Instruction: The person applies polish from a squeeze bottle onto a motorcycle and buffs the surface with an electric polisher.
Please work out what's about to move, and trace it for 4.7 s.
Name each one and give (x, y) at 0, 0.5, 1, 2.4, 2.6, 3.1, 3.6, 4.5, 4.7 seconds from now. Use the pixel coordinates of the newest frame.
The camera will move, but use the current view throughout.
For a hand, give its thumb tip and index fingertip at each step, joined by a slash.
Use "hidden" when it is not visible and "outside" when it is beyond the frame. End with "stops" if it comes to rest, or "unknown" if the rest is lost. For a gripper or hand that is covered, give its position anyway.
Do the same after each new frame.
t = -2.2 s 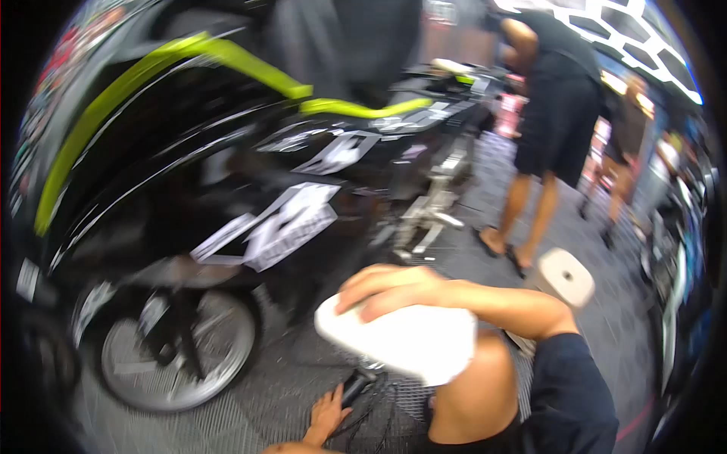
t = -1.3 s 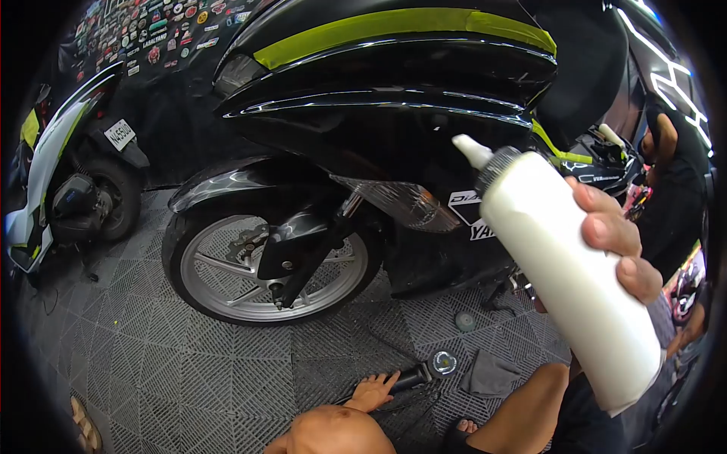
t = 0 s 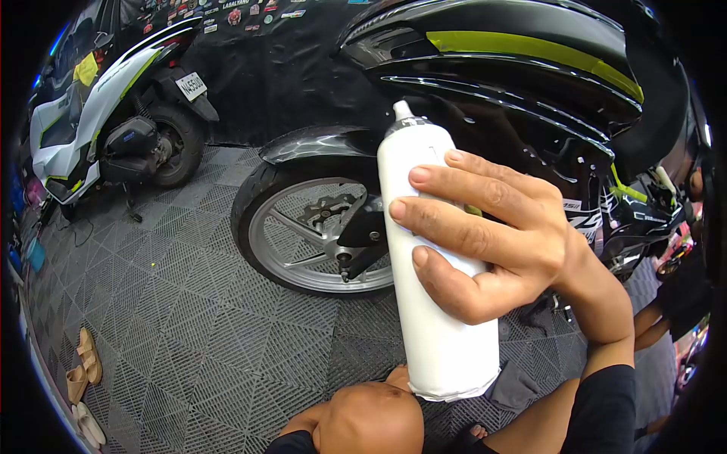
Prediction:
white squeeze bottle of polish: (437, 255) (577, 304) (612, 311) (464, 332) (471, 333) (488, 333) (504, 340) (536, 352) (553, 349)
left hand: (419, 388)/(431, 365) (421, 389)/(433, 365) (422, 390)/(435, 364) (373, 390)/(371, 363) (374, 390)/(371, 362) (372, 393)/(370, 365) (371, 396)/(369, 369) (380, 409)/(383, 382) (406, 403)/(415, 377)
right hand: (436, 233)/(427, 257) (566, 296)/(598, 313) (612, 329)/(631, 298) (499, 358)/(484, 356) (506, 364)/(491, 363) (515, 367)/(503, 364) (526, 369)/(516, 367) (544, 369)/(540, 371) (558, 373)/(559, 373)

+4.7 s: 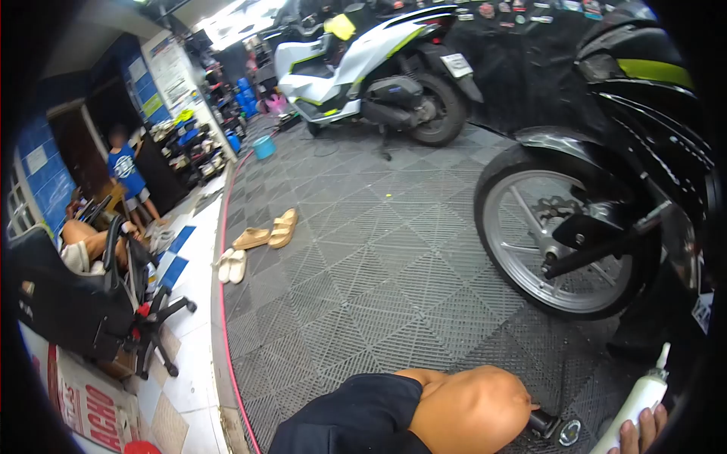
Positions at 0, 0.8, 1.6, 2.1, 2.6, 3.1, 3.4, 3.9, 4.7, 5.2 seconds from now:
white squeeze bottle of polish: (632, 414) (638, 403) (599, 413) (621, 431) hidden (620, 439) outside outside hidden hidden
left hand: (495, 418)/(523, 402) (510, 412)/(540, 403) (511, 412)/(540, 402) (511, 413)/(541, 404) (510, 413)/(540, 404) (508, 407)/(531, 396) (522, 375)/(538, 366) (525, 430)/(547, 409) unknown
right hand: (613, 449)/(616, 442) (632, 410)/(633, 413) (591, 418)/(592, 413) (611, 435)/(613, 435) unknown

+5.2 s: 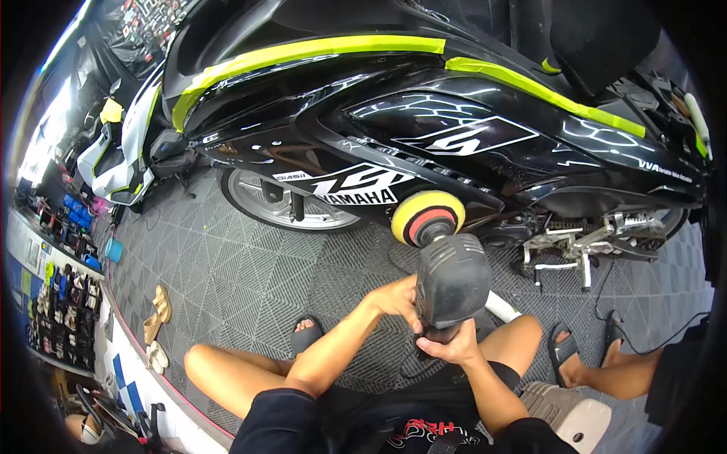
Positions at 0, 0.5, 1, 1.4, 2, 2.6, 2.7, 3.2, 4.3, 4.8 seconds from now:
electric polisher with yellow pad: (450, 272) (472, 266) (477, 272) (446, 271) (459, 275) (414, 269) (439, 271) (423, 275) (451, 281) (422, 277)
left hand: (417, 343)/(451, 293) (437, 338)/(466, 280) (479, 342)/(482, 281) (454, 340)/(466, 293) (455, 349)/(462, 296) (419, 346)/(435, 289) (427, 344)/(438, 285) (419, 348)/(437, 299) (438, 350)/(450, 300) (417, 350)/(439, 299)
right hand: (419, 351)/(426, 307) (444, 353)/(447, 304) (462, 354)/(463, 311) (446, 352)/(458, 301) (442, 354)/(454, 312) (413, 352)/(428, 301) (417, 352)/(430, 305) (421, 350)/(434, 304) (429, 354)/(439, 317) (414, 351)/(428, 308)

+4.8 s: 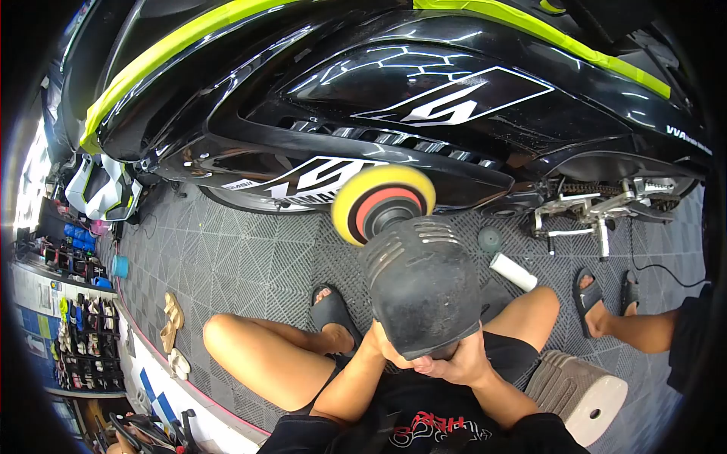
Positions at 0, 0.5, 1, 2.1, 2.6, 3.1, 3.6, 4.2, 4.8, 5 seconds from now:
electric polisher with yellow pad: (418, 277) (427, 276) (429, 280) (399, 280) (449, 284) (383, 283) (368, 286) (404, 289) (426, 286) (450, 283)
left hand: (420, 358)/(441, 297) (411, 357)/(433, 295) (427, 353)/(443, 302) (399, 344)/(432, 296) (438, 358)/(457, 286) (391, 365)/(426, 286) (392, 366)/(426, 289) (409, 342)/(440, 295) (433, 341)/(453, 297) (438, 342)/(457, 296)
right hand: (414, 366)/(428, 311) (418, 361)/(429, 314) (428, 366)/(440, 306) (408, 362)/(424, 309) (434, 362)/(443, 313) (398, 366)/(418, 301) (395, 365)/(415, 293) (412, 363)/(433, 292) (431, 358)/(447, 298) (439, 356)/(451, 297)

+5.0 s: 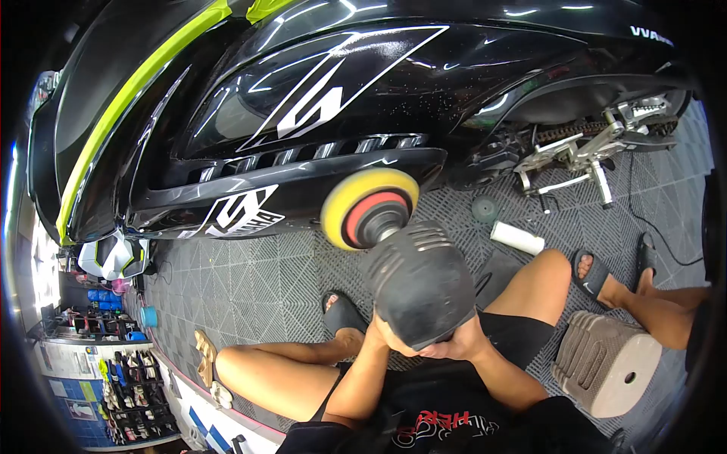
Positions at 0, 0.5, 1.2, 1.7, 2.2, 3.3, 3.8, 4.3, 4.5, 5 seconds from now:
electric polisher with yellow pad: (416, 277) (433, 272) (443, 268) (375, 289) (379, 288) (364, 291) (330, 299) (451, 264) (443, 263) (390, 282)
left hand: (412, 342)/(428, 289) (423, 343)/(434, 286) (430, 343)/(435, 272) (370, 361)/(390, 282) (378, 362)/(395, 290) unknown
right hand: (414, 357)/(421, 291) (424, 351)/(431, 289) (430, 341)/(433, 289) (389, 360)/(396, 287) (391, 360)/(400, 290) (375, 369)/(384, 292) (364, 368)/(375, 301) (433, 348)/(441, 290) (429, 351)/(423, 298) (375, 342)/(388, 280)

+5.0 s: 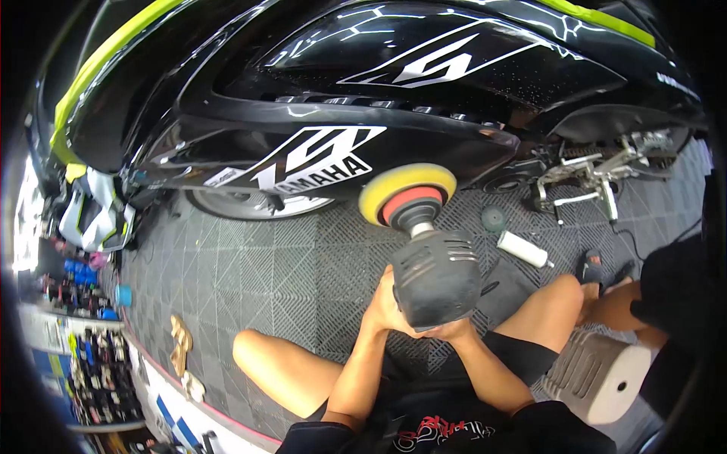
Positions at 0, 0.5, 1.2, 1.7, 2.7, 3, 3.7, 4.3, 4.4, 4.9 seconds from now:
electric polisher with yellow pad: (432, 269) (417, 272) (407, 268) (435, 259) (433, 258) (376, 265) (374, 259) (438, 250) (439, 247) (497, 240)
left hand: (429, 337)/(430, 274) (393, 316)/(404, 253) (418, 277)/(430, 245) (478, 294)/(475, 246) (411, 340)/(420, 258) (431, 347)/(421, 250) (418, 378)/(438, 269) (476, 331)/(459, 261) (466, 335)/(451, 270) (522, 315)/(500, 267)
right hand: (408, 333)/(422, 270) (372, 302)/(395, 253) (422, 286)/(430, 246) (459, 296)/(465, 241) (425, 348)/(436, 274) (427, 358)/(432, 272) (435, 361)/(440, 276) (478, 345)/(473, 272) (481, 342)/(475, 273) (487, 329)/(471, 275)

